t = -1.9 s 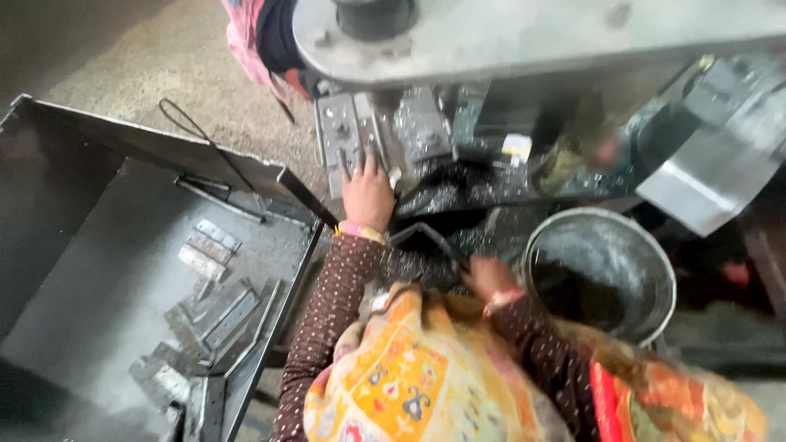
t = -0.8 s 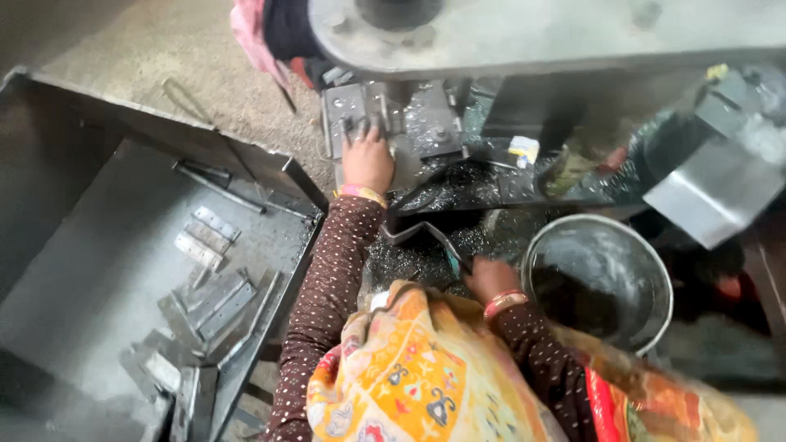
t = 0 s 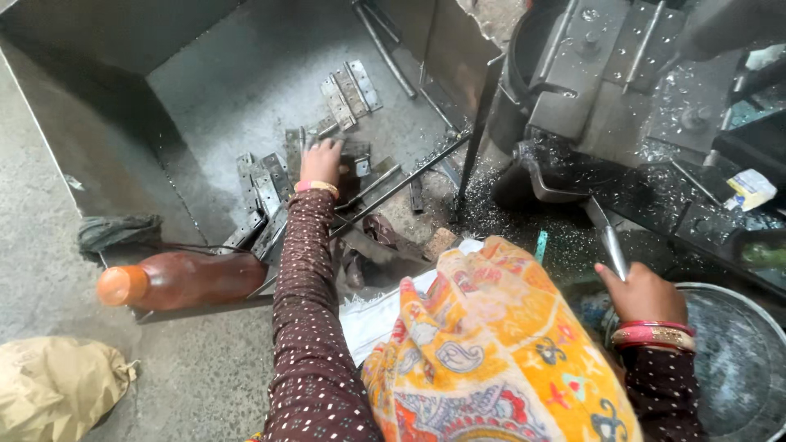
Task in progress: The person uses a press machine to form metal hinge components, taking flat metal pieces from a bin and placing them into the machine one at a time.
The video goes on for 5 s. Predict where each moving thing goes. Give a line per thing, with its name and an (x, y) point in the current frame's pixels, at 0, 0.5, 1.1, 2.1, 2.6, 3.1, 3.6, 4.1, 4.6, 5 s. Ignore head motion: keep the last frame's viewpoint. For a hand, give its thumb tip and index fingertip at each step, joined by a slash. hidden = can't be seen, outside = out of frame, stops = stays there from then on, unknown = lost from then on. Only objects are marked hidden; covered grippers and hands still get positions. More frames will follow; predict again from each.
bent metal lever handle: (597, 215) (591, 223) (595, 221) (607, 218) (605, 217) (597, 222) (597, 218) (597, 216) (586, 229) (588, 226)
steel hinge: (338, 160) (511, 91) (595, 114) (635, 126) (644, 108) (659, 97) (642, 86) (649, 81) (656, 78) (662, 62)
left hand: (343, 168)/(342, 137) (468, 109)/(497, 74) (536, 158)/(568, 97) (606, 168)/(606, 142) (607, 153)/(611, 125) (605, 152)/(613, 121) (611, 129)/(610, 102) (614, 131)/(610, 111) (615, 120)/(616, 103) (616, 115)/(624, 93)
right hand: (599, 265)/(625, 285) (591, 269)/(609, 282) (595, 266)/(610, 279) (603, 265)/(620, 273) (597, 258)/(617, 263) (590, 262)/(600, 278) (589, 256)/(605, 266) (592, 256)/(606, 264) (584, 262)/(595, 269) (582, 267)/(592, 279)

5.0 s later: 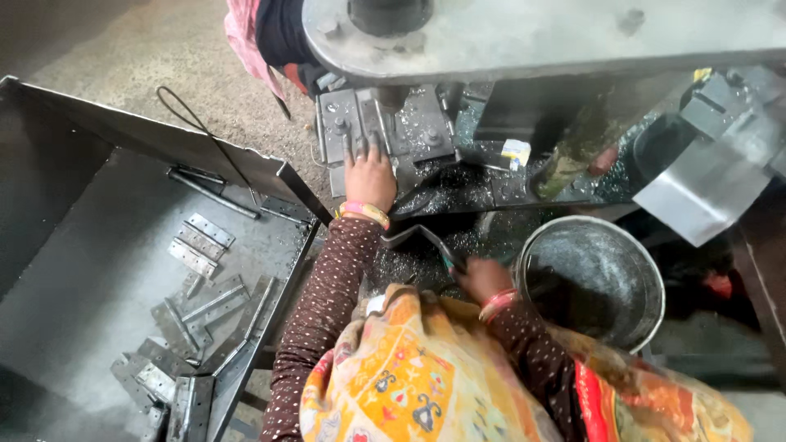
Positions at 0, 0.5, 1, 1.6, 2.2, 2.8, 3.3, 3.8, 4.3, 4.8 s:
steel hinge: (379, 125) (378, 110) (387, 163) (391, 165) (391, 158) (384, 147) (379, 137) (378, 126) (351, 129) (380, 118)
steel hinge: (216, 302) (216, 302) (216, 302) (216, 302) (216, 302) (216, 302) (216, 302) (216, 302) (216, 302) (203, 324)
left hand: (384, 167)/(381, 151) (377, 143)/(374, 139) (396, 206)/(391, 185) (386, 170)/(383, 161) (404, 203)/(387, 169) (388, 177)/(381, 161) (386, 175)/(379, 156) (386, 173)/(383, 158) (369, 173)/(367, 169) (261, 310)/(249, 298)
right hand: (452, 272)/(467, 274) (451, 268)/(467, 269) (444, 259)/(467, 259) (447, 261)/(469, 261) (448, 261)/(468, 259) (452, 255)/(467, 254) (453, 258)/(466, 259) (456, 268)/(470, 268) (460, 270)/(473, 266) (465, 264)/(491, 263)

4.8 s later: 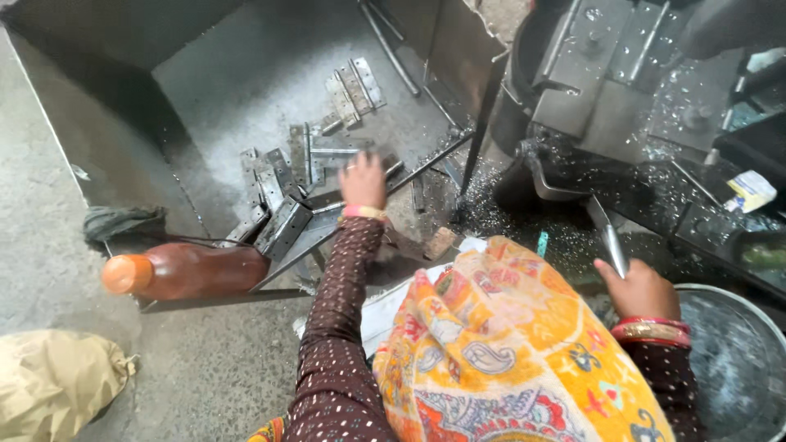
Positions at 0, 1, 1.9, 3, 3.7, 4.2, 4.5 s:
bent metal lever handle: (596, 211) (593, 218) (600, 218) (593, 216) (593, 219) (596, 212) (578, 232)
steel hinge: (338, 151) (430, 111) (696, 129) (693, 123) (681, 104) (693, 90) (696, 83)
left hand: (377, 171)/(373, 153) (400, 139)/(409, 115) (599, 163)/(599, 136) (595, 156)/(597, 129) (610, 136)/(598, 120) (610, 125)/(607, 108) (608, 124)/(604, 113)
right hand: (598, 261)/(623, 278) (591, 262)/(608, 276) (593, 257)/(609, 268) (592, 261)/(603, 268) (587, 259)/(604, 270) (589, 258)/(603, 264) (573, 274)/(585, 284)

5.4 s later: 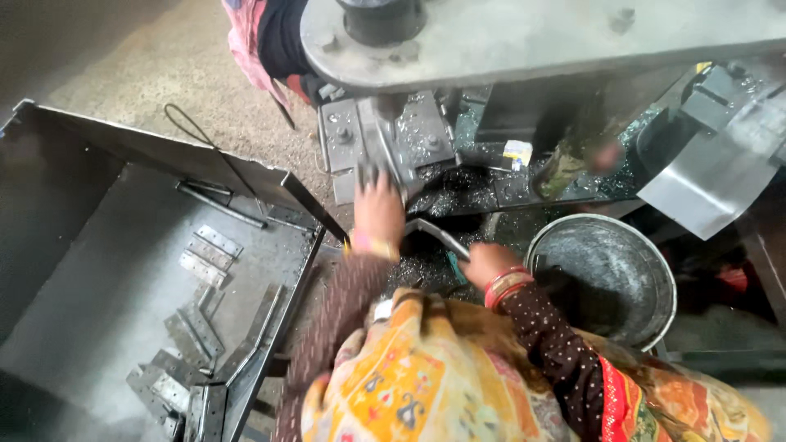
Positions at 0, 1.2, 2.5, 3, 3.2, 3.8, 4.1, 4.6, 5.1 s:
steel hinge: (387, 153) (393, 166) (386, 124) (387, 113) (383, 105) (377, 117) stops
steel hinge: (238, 362) (238, 362) (238, 362) (238, 362) (238, 362) (235, 363) (228, 327) (367, 175) (388, 173)
left hand: (393, 191)/(391, 173) (402, 195)/(386, 165) (389, 154)/(383, 139) (388, 149)/(386, 136) (391, 148)/(387, 140) (249, 332)/(244, 320) (235, 330)/(222, 312) (348, 177)/(353, 148) (405, 206)/(390, 184)
right hand: (460, 261)/(473, 261) (459, 261)/(472, 260) (457, 252)/(474, 254) (460, 254)/(478, 254) (464, 265)/(480, 268) (466, 265)/(491, 267) (462, 259)/(488, 263) (460, 265)/(482, 267) (457, 256)/(478, 258)

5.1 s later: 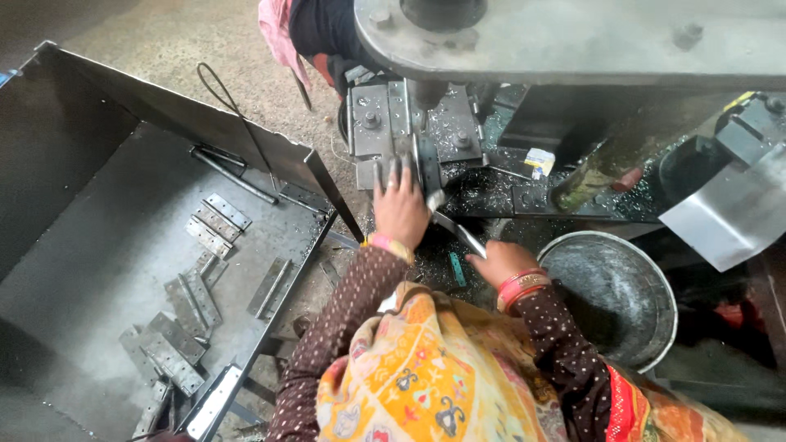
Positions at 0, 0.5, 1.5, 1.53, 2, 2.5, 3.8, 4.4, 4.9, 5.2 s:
steel hinge: (419, 165) (418, 155) (411, 120) (410, 121) (410, 103) (421, 156) (421, 149) (413, 130) (415, 121) (418, 115)
left hand: (425, 200)/(411, 177) (421, 195)/(410, 176) (411, 159)/(407, 145) (410, 160)/(407, 147) (408, 137)/(402, 129) (418, 196)/(414, 179) (432, 177)/(414, 156) (414, 166)/(409, 155) stops
right hand: (469, 258)/(489, 262) (469, 278)/(483, 278) (466, 274)/(482, 277) (467, 274)/(483, 277) (471, 271)/(483, 275) (467, 263)/(486, 264) (472, 262)/(489, 265) (472, 257)/(487, 259) (470, 253)/(489, 253) (471, 272)/(485, 275)

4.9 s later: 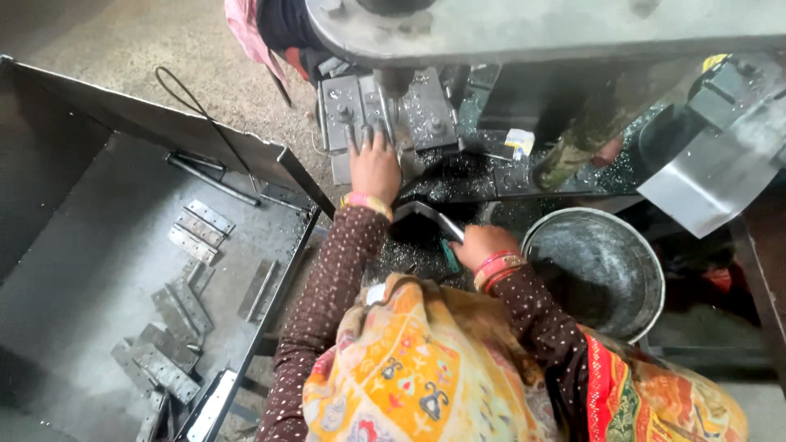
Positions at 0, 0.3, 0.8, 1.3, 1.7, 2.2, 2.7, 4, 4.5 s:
bent metal lever handle: (435, 216) (437, 234) (430, 235) (436, 222) (438, 227) (426, 231) (431, 234) (436, 223) (433, 227)
steel hinge: (384, 120) (387, 114) (368, 109) (369, 113) (369, 113) (369, 113) (369, 113) hidden hidden
steel hinge: (182, 312) (182, 312) (182, 312) (182, 312) (177, 318) (212, 270) (362, 166) (386, 126) (384, 145)
left hand: (389, 157)/(385, 145) (389, 162)/(385, 150) (374, 150)/(371, 140) (243, 308)/(233, 295) (193, 318)/(150, 326) (223, 283)/(188, 266) (354, 199)/(341, 157) (390, 160)/(383, 144) (390, 185)/(381, 169)
right hand: (452, 247)/(470, 246) (455, 266)/(469, 268) (453, 266)/(472, 270) (465, 261)/(494, 261) (464, 266)/(491, 268) (450, 268)/(472, 269) (452, 268)/(473, 269) (458, 259)/(472, 258) (455, 256)/(467, 253)

